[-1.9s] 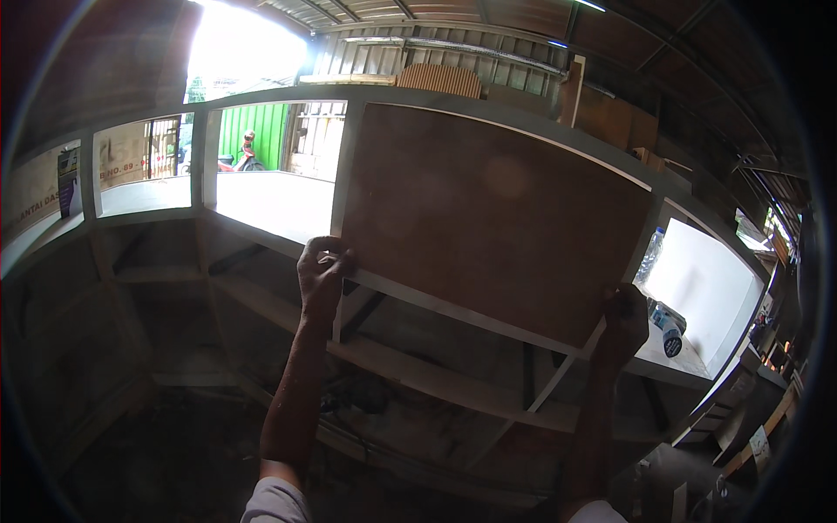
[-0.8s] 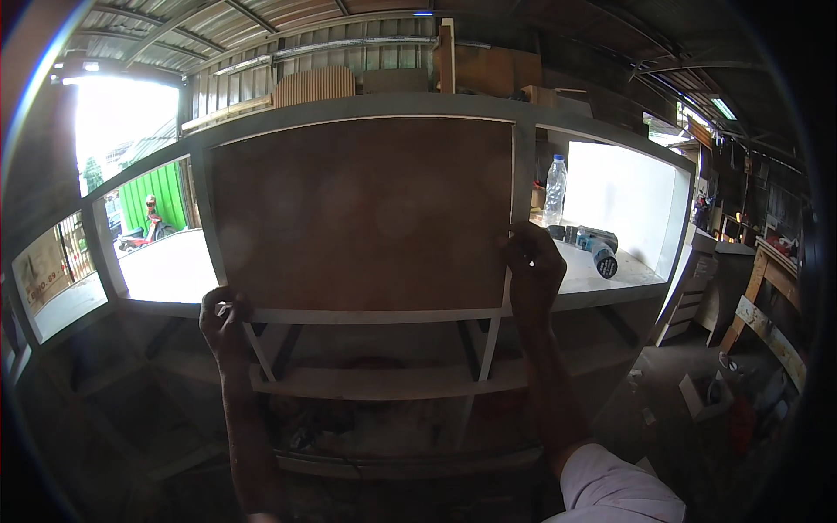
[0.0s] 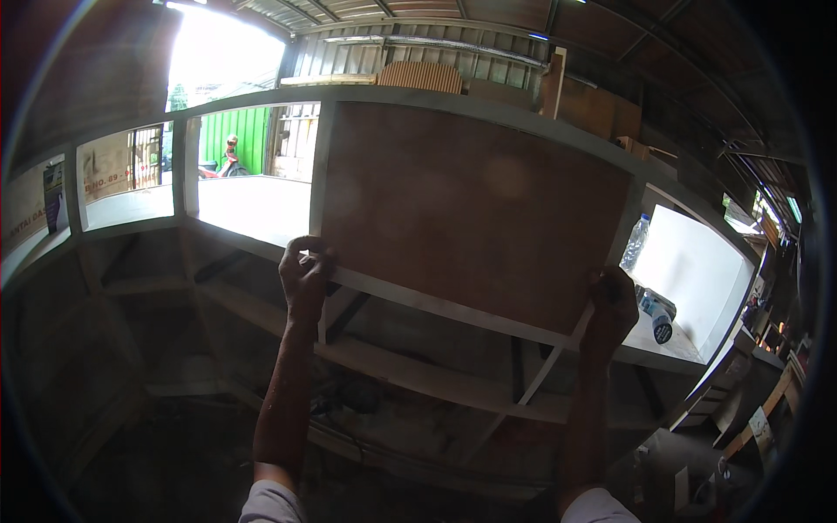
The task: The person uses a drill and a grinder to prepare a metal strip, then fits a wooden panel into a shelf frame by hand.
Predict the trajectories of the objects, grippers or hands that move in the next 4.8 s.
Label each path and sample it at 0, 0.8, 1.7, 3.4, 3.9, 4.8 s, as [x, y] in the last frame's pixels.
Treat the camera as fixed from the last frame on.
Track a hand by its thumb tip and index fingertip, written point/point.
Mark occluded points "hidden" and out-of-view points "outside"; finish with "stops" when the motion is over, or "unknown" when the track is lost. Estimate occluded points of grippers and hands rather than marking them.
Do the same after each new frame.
brown plywood panel with metal edge strip: [479, 209] [473, 205] [469, 211] [460, 202] [460, 201] [452, 199]
left hand: [331, 251]/[323, 243] [331, 253]/[324, 243] [328, 248]/[324, 242] [350, 261]/[299, 236] [340, 258]/[323, 242] [333, 259]/[319, 248]
right hand: [593, 278]/[603, 270] [595, 275]/[604, 270] [599, 267]/[606, 265] [626, 258]/[630, 255] [630, 259]/[634, 253] [627, 261]/[630, 259]

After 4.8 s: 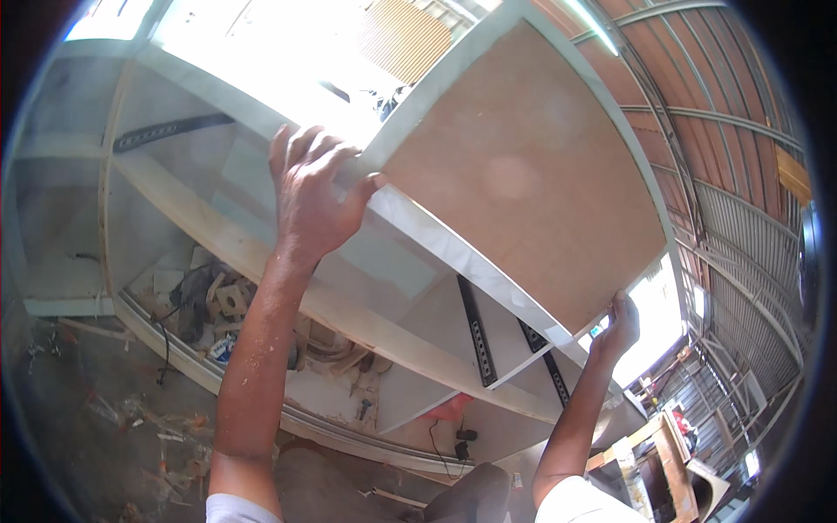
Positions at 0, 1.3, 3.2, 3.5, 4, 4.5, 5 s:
brown plywood panel with metal edge strip: [539, 179] [553, 182] [562, 201] [560, 197] [586, 218] [572, 213] [583, 217]
left hand: [376, 178]/[360, 154] [477, 6]/[472, 30] [429, 227]/[435, 146] [412, 221]/[413, 146] [551, 168]/[590, 123] [612, 156]/[585, 118] [627, 149]/[603, 129]
right hand: [622, 294]/[621, 292] [608, 293]/[609, 293] stops

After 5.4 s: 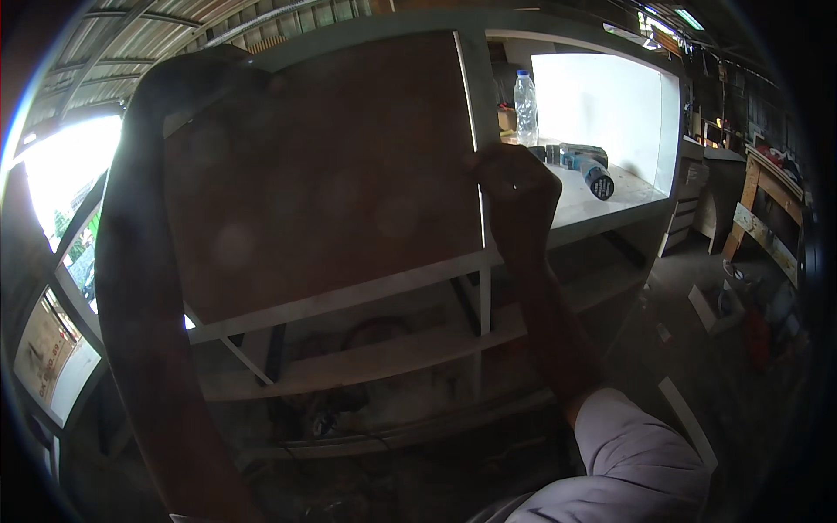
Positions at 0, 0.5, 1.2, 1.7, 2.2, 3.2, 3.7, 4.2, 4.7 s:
brown plywood panel with metal edge strip: [311, 170] [328, 163] [320, 174] [319, 168] [312, 166] [353, 168] [339, 226] [410, 140] [295, 203]
left hand: [277, 83]/[260, 74] [253, 91]/[262, 73] [249, 24]/[239, 65] [174, 123]/[167, 121] [165, 108]/[165, 126] [169, 147]/[150, 133] [209, 292]/[148, 258] unknown
right hand: [477, 160]/[482, 158] [478, 157]/[485, 158] [483, 158]/[491, 155] [495, 152]/[502, 145] [495, 148]/[501, 142] [491, 142]/[502, 133] [491, 140]/[501, 132] [509, 131]/[520, 115] [521, 125]/[526, 116]

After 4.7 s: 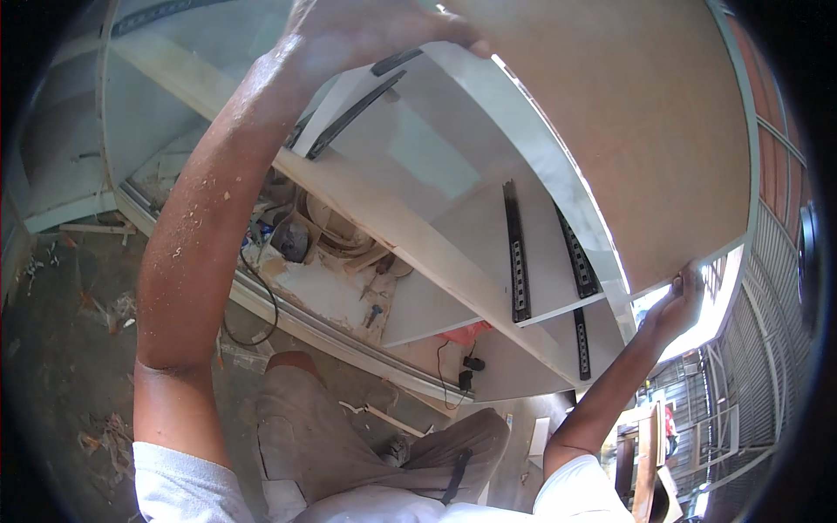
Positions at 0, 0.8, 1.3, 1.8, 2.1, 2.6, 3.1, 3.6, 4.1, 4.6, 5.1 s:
brown plywood panel with metal edge strip: [634, 111] [642, 98] [643, 84] [644, 83] [643, 81] [658, 107] [602, 112] [613, 169] [658, 334] [755, 379] [764, 382]
left hand: [483, 29]/outside [483, 45]/outside [457, 42]/outside [464, 48]/outside [458, 48]/outside [450, 57]/outside outside outside outside/[271, 87] [691, 352]/[671, 368] [773, 306]/[761, 309]
right hand: [692, 266]/[692, 263] [693, 267]/[694, 264] [685, 273]/[686, 264] [685, 273]/[685, 264] [681, 277]/[685, 265] [690, 271]/[678, 262] [672, 278]/[668, 261] [650, 300]/[643, 281] [683, 373]/[673, 352] unknown

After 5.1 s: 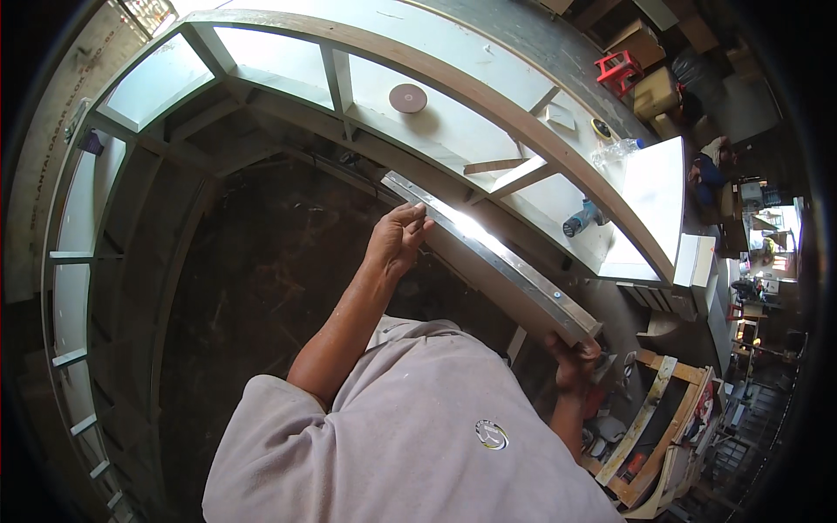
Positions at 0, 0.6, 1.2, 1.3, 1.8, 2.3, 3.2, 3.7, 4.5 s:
brown plywood panel with metal edge strip: [494, 272] [495, 279] [512, 286] [514, 284] [524, 290] [599, 307] [581, 320] [574, 297] [556, 291]
left hand: [419, 204]/[421, 204] [419, 192]/[426, 205] [420, 183]/[422, 177] [429, 186]/[430, 179] [499, 234]/[492, 197] [601, 306]/[641, 240] [604, 279]/[608, 248] [571, 236]/[564, 220] [508, 233]/[509, 216]
right hand: [551, 338]/[560, 319] [563, 343]/[570, 326] [579, 348]/[586, 329] [581, 349]/[589, 331] [600, 346]/[600, 333] unknown

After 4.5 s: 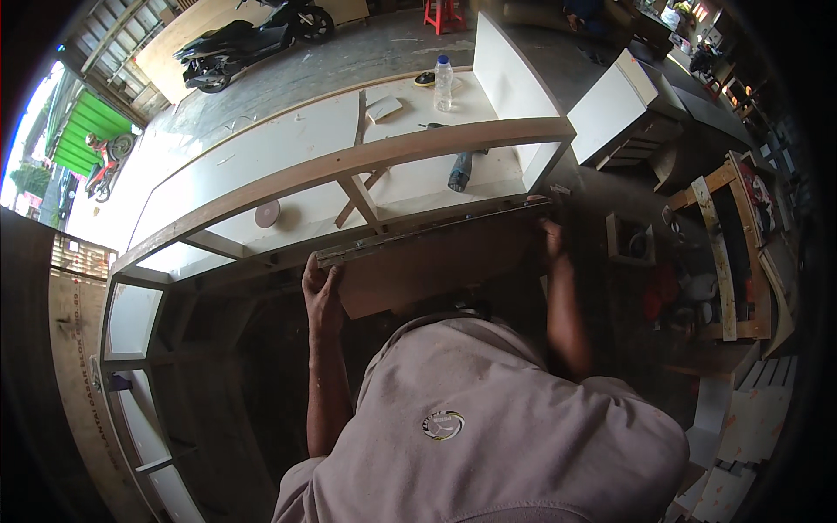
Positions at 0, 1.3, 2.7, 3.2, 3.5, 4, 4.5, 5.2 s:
brown plywood panel with metal edge strip: [438, 261] [304, 310] [198, 291] [213, 283] [203, 266] [185, 269] stops
left hand: [341, 263]/[338, 247] [220, 347]/[224, 353] [138, 307]/[143, 304] [131, 279]/[129, 263] [151, 260]/[156, 230] [156, 261]/[167, 240] [158, 258]/[167, 240] [160, 252]/[169, 230]

